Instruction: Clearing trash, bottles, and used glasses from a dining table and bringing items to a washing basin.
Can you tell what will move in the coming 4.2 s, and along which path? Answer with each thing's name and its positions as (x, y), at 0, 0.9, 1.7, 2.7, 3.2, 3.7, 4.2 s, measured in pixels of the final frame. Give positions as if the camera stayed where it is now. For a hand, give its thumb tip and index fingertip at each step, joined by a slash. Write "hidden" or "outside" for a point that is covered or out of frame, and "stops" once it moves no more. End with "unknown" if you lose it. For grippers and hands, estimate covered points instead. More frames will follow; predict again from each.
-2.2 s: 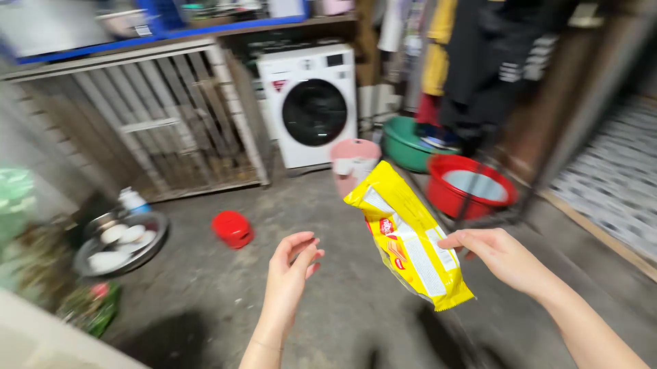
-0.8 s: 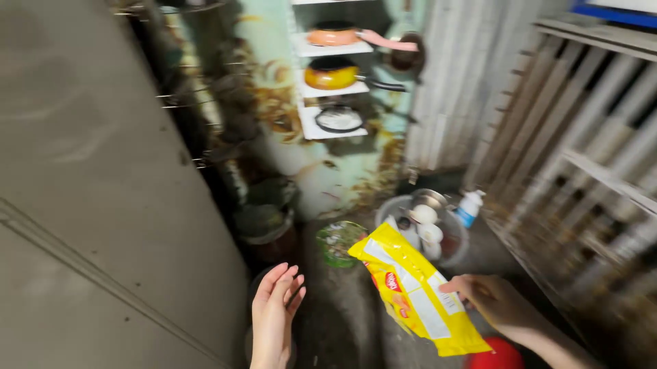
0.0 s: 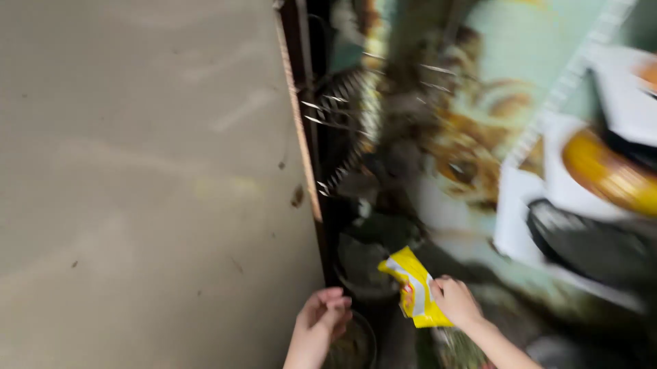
yellow snack bag: (416, 289) (380, 298) hidden hidden hidden hidden hidden
left hand: (339, 303)/(340, 295) outside unknown
right hand: (432, 283)/(432, 288) (338, 272)/(329, 271) unknown

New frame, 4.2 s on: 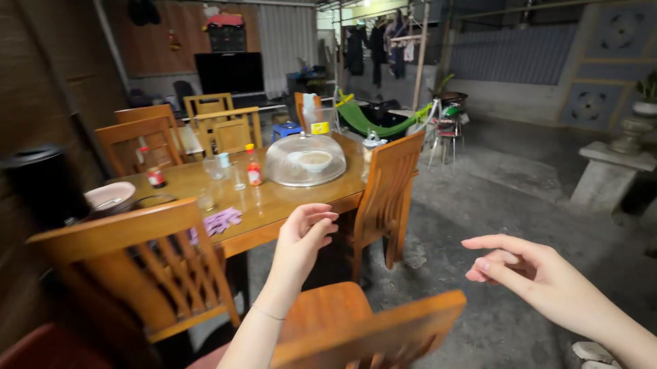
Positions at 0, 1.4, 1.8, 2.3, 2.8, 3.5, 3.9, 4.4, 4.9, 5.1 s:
orange chili sauce bottle with yellow cap: (253, 167) (253, 167) (253, 167) (253, 167) (254, 168) (225, 144) (148, 180) (26, 273) (45, 249) (45, 249)
left hand: (325, 222)/(327, 210) (337, 151)/(336, 149) (304, 160)/(301, 160) (263, 165)/(259, 164) (229, 168)/(228, 167) (227, 147)/(206, 143) (148, 174)/(134, 180) (22, 262)/outside (106, 240)/(82, 258) (156, 194)/(140, 204)
right hand: (482, 260)/(467, 244) (382, 138)/(369, 135) (336, 134)/(322, 131) (297, 145)/(291, 143) (253, 166)/(253, 159) (217, 142)/(213, 136) (166, 150)/(147, 142) (160, 173)/(149, 171) (170, 176)/(163, 176) (175, 167)/(171, 170)

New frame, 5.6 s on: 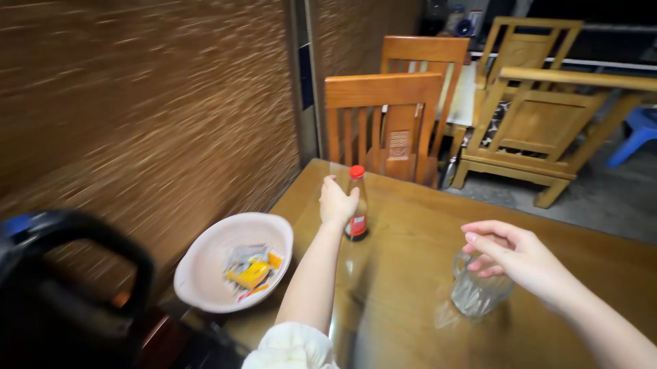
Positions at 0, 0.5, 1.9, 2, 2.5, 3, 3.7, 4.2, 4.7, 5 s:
dark sauce bottle with red cap: (356, 206) (359, 207) outside outside outside outside hidden hidden hidden hidden
left hand: (358, 191)/(335, 178) (367, 195)/(344, 178) outside outside outside outside unknown
right hand: (473, 234)/(465, 231) (465, 248)/(458, 245) outside outside outside outside unknown

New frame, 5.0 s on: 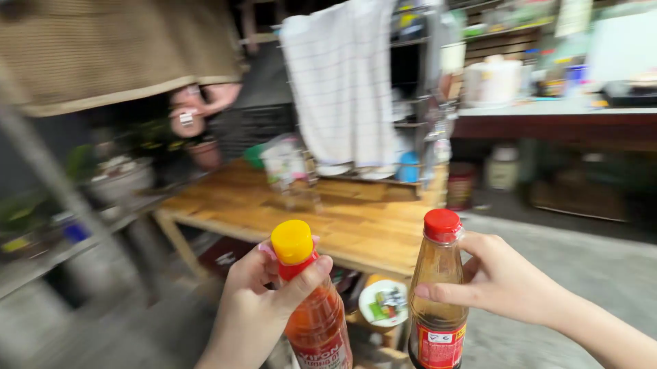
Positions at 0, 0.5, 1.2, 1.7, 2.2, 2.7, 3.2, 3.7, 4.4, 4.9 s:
orange chili sauce bottle with yellow cap: (311, 313) (432, 176) (520, 117) (522, 88) (551, 80) (558, 74) (560, 59) (570, 49) hidden hidden
dark sauce bottle with red cap: (439, 297) (555, 175) (603, 96) (575, 75) (597, 57) (575, 69) (571, 60) (580, 52) hidden hidden
left hand: (321, 267)/(315, 249) (453, 150)/(453, 145) (527, 108)/(525, 104) (533, 74)/(530, 75) (559, 71)/(556, 73) (566, 71)/(562, 72) (570, 63)/(562, 59) (627, 53)/(628, 50) outside outside
right hand: (423, 293)/(425, 270) (568, 190)/(598, 183) (611, 113)/(630, 112) (583, 89)/(590, 87) (602, 66)/(609, 66) (572, 80)/(579, 82) (572, 76)/(583, 73) (638, 66)/(647, 69) outside (653, 210)/outside

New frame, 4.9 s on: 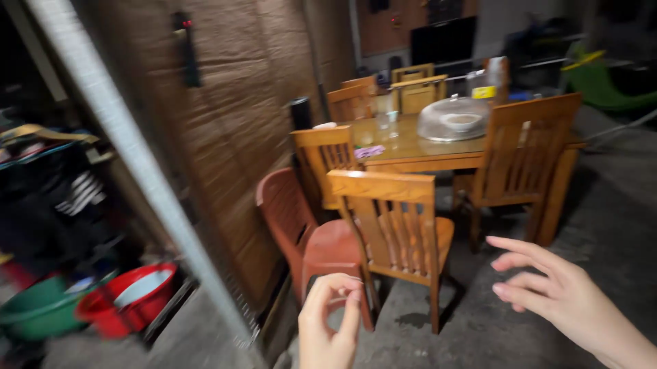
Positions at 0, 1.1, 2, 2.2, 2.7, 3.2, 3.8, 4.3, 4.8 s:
small glass with yellow residue: hidden (364, 140) (364, 140) (364, 140) (364, 140) (365, 146) (408, 101) (469, 67) (552, 41)
tall clear glass: (392, 125) (392, 125) (392, 125) (392, 125) (392, 125) (391, 126) (426, 94) (493, 60) (587, 40)
left hand: (358, 294)/(357, 289) (468, 113)/(464, 110) (434, 109)/(432, 109) (423, 110)/(420, 110) (378, 132)/(364, 131) (371, 143)/(361, 143) (413, 101)/(406, 95) (473, 64)/(468, 58) (548, 37)/(560, 27)
right hand: (504, 281)/(493, 250) (509, 130)/(503, 129) (461, 89)/(457, 91) (453, 94)/(447, 96) (408, 112)/(406, 108) (392, 131)/(391, 124) (429, 103)/(423, 93) (492, 64)/(501, 51) (585, 42)/(607, 20)

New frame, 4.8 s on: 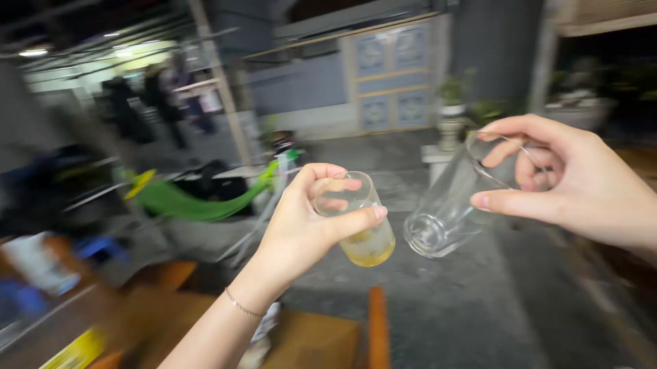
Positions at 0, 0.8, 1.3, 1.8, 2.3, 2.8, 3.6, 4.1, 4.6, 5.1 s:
small glass with yellow residue: (356, 219) outside hidden hidden hidden hidden hidden hidden hidden hidden
tall clear glass: (460, 200) outside hidden hidden hidden hidden hidden hidden hidden hidden
left hand: (380, 220)/(348, 179) outside unknown

